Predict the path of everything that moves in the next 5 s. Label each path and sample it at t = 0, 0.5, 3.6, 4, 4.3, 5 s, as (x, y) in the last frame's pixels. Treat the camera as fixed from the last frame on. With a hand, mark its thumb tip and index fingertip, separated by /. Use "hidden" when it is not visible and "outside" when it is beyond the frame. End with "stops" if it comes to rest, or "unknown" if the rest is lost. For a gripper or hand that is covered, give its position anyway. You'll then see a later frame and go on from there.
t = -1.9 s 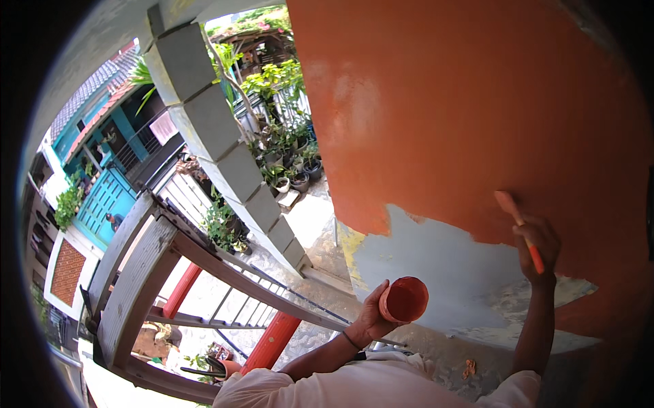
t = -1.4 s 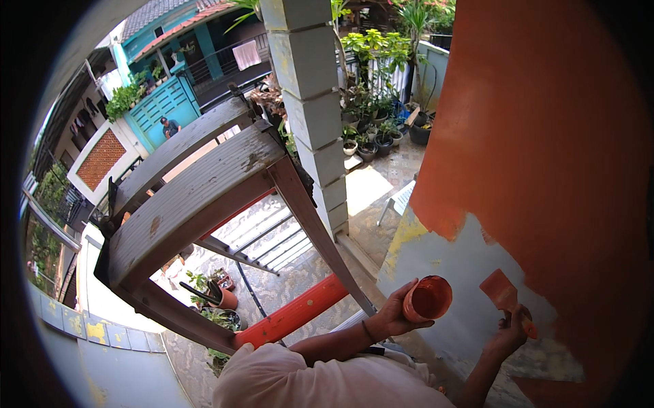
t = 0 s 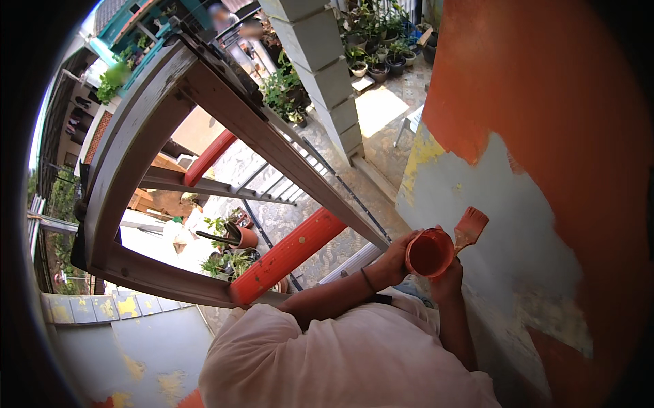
orange paint cup: (429, 254) (433, 261) (453, 314) (452, 315) (457, 310) (445, 277)
orange-handled paintbrush: (463, 239) (454, 238) (469, 305) (477, 318) (481, 311) (485, 315)
left hand: (422, 239)/(430, 234) (405, 233)/(401, 231) unknown
right hand: (448, 244)/(436, 232) (449, 251)/(429, 239) (462, 311)/(455, 303) (468, 320)/(464, 310) (470, 314)/(470, 305) (474, 324)/(481, 318)

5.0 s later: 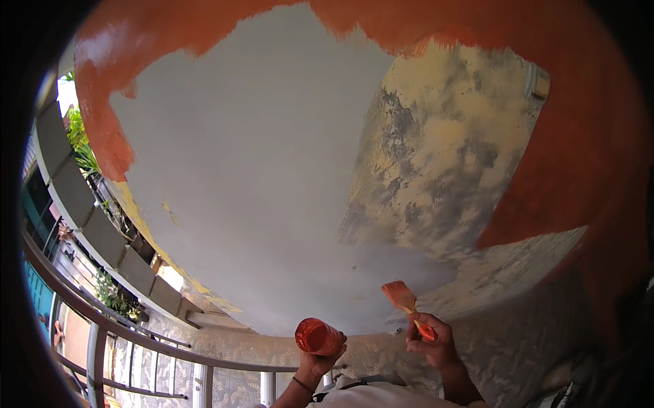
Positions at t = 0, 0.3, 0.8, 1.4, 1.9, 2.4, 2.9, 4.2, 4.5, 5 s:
orange paint cup: (318, 338) (310, 336) (309, 338) (342, 334) (351, 330) (353, 327) (356, 327) (363, 329) stops
orange-handled paintbrush: (409, 309) (408, 281) (493, 200) (517, 83) (509, 87) (510, 94) (509, 103) (542, 105) (528, 75) (529, 73)
left hand: (311, 329)/(325, 328) (306, 326)/(320, 326) (301, 329)/(316, 328) (336, 320)/(349, 319) (345, 315)/(357, 315) (346, 316)/(357, 316) (350, 317)/(361, 316) (358, 319)/(371, 316) stops
right hand: (411, 334)/(408, 319) (416, 294)/(417, 270) (510, 207)/(513, 205) (507, 99)/(512, 99) (501, 100)/(508, 105) (501, 109)/(508, 111) (501, 119)/(509, 119) (537, 100)/(538, 97) (523, 72)/(535, 76) (528, 53)/(538, 60)

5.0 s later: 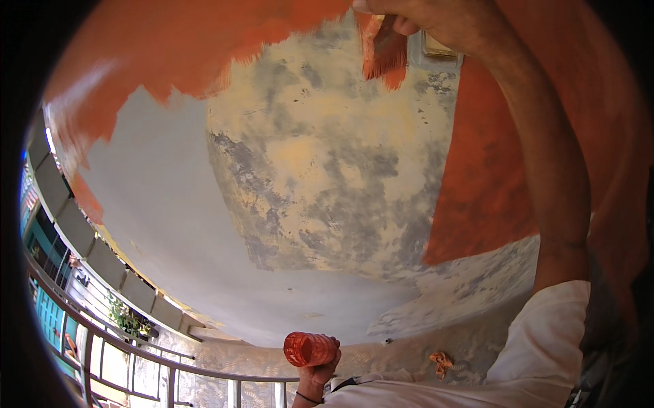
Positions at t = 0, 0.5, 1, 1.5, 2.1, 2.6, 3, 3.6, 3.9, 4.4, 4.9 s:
orange paint cup: (309, 350) (309, 349) (312, 347) (306, 351) (307, 351) (308, 348) (306, 349) (306, 356) (315, 360) (318, 360) (307, 361)
orange-handled paintbrush: (384, 26) (376, 5) (402, 22) (383, 31) (380, 16) outside outside outside (387, 98) (429, 86) hidden
left hand: (304, 340)/(318, 337) (304, 341)/(316, 338) (303, 341)/(318, 337) (299, 341)/(314, 338) (301, 341)/(315, 338) (301, 339)/(316, 335) (299, 342)/(314, 338) (300, 347)/(313, 344) (308, 350)/(321, 347) (308, 352)/(322, 350) (297, 353)/(309, 350)
right hand: outside outside (376, 3)/(393, 3) (375, 7)/(395, 7) outside outside outside outside (375, 112)/(398, 96) (434, 93)/(436, 63) unknown

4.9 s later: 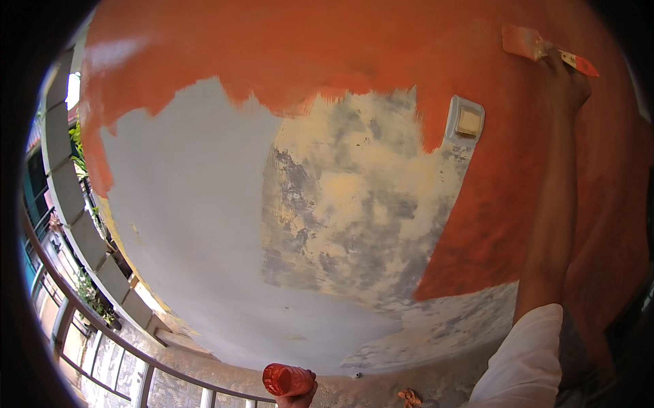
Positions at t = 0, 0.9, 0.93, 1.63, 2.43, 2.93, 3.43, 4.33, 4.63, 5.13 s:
orange paint cup: (287, 380) (270, 379) (268, 375) (292, 373) (391, 353) (392, 351) (380, 352) (374, 355) (372, 356) (366, 355)
orange-handled paintbrush: (547, 51) (451, 43) (480, 41) (418, 334) (473, 325) (427, 337) (397, 342) (415, 338) (411, 341) (406, 343)
left hand: (278, 372)/(290, 370) (265, 366)/(276, 367) (265, 366)/(275, 367) (284, 362)/(300, 364) (379, 345)/(391, 340) (366, 335)/(386, 335) (355, 334)/(370, 335) (348, 337)/(370, 338) stops
right hand: (539, 50)/(543, 47) (433, 36)/(435, 35) (471, 37)/(473, 38) (433, 328)/(427, 330) (484, 330)/(487, 319) (426, 343)/(431, 331) (390, 347)/(392, 338) (418, 339)/(423, 329) (415, 342)/(420, 334) (407, 344)/(412, 338)

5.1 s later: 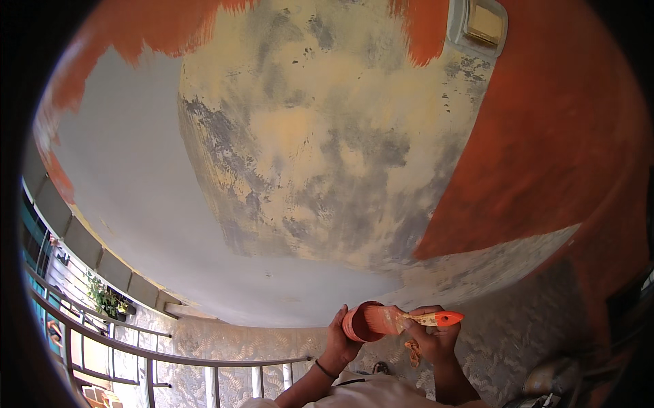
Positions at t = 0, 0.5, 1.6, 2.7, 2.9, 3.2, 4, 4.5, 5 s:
orange paint cup: (364, 321) (367, 322) (368, 322) (366, 318) (365, 316) (363, 313) (331, 333) (337, 318) (345, 315)
orange-handled paintbrush: (405, 320) (407, 320) (408, 319) (413, 318) (420, 311) (419, 300) (492, 139) (500, 142) (479, 106)
left hand: (343, 306)/(368, 304) (347, 306)/(372, 304) (346, 307)/(372, 305) (345, 304)/(370, 301) (344, 303)/(366, 299) (346, 300)/(364, 294) (316, 316)/(336, 315) (324, 305)/(345, 299) (326, 298)/(351, 295)
right hand: (406, 321)/(412, 315) (410, 322)/(414, 316) (409, 321)/(412, 316) (417, 315)/(425, 311) (430, 302)/(431, 302) (436, 293)/(433, 294) (514, 152)/(516, 141) (524, 151)/(526, 144) (499, 113)/(505, 108)

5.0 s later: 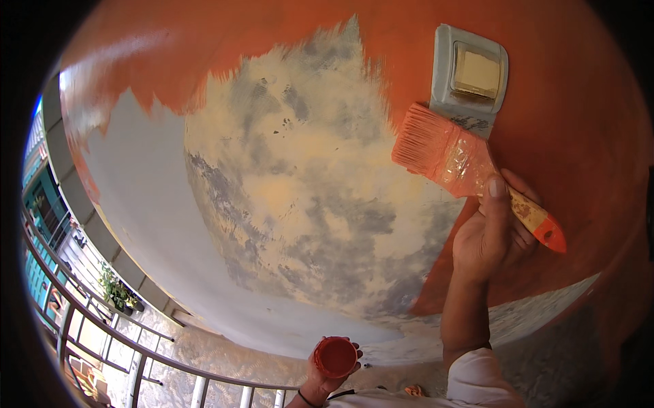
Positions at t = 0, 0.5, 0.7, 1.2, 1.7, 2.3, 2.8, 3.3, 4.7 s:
orange paint cup: (335, 358) (333, 358) (332, 358) (333, 360) (333, 360) (334, 359) (337, 359) (343, 359) (295, 365)
orange-handled paintbrush: (474, 171) (488, 172) (496, 172) (469, 174) (487, 167) (504, 168) (517, 171) (533, 167) (388, 167)
left hand: (320, 339)/(345, 340) (319, 339)/(344, 340) (320, 340)/(343, 340) (319, 340)/(344, 341) (319, 339)/(345, 340) (322, 338)/(347, 340) (325, 338)/(350, 339) (331, 339)/(356, 339) (290, 345)/(310, 350)
right hand: (495, 180)/(504, 172) (512, 179)/(515, 171) (519, 182)/(521, 176) (499, 190)/(504, 177) (511, 174)/(509, 168) (522, 176)/(522, 173) (538, 178)/(537, 174) (554, 171)/(549, 170) (394, 164)/(386, 164)

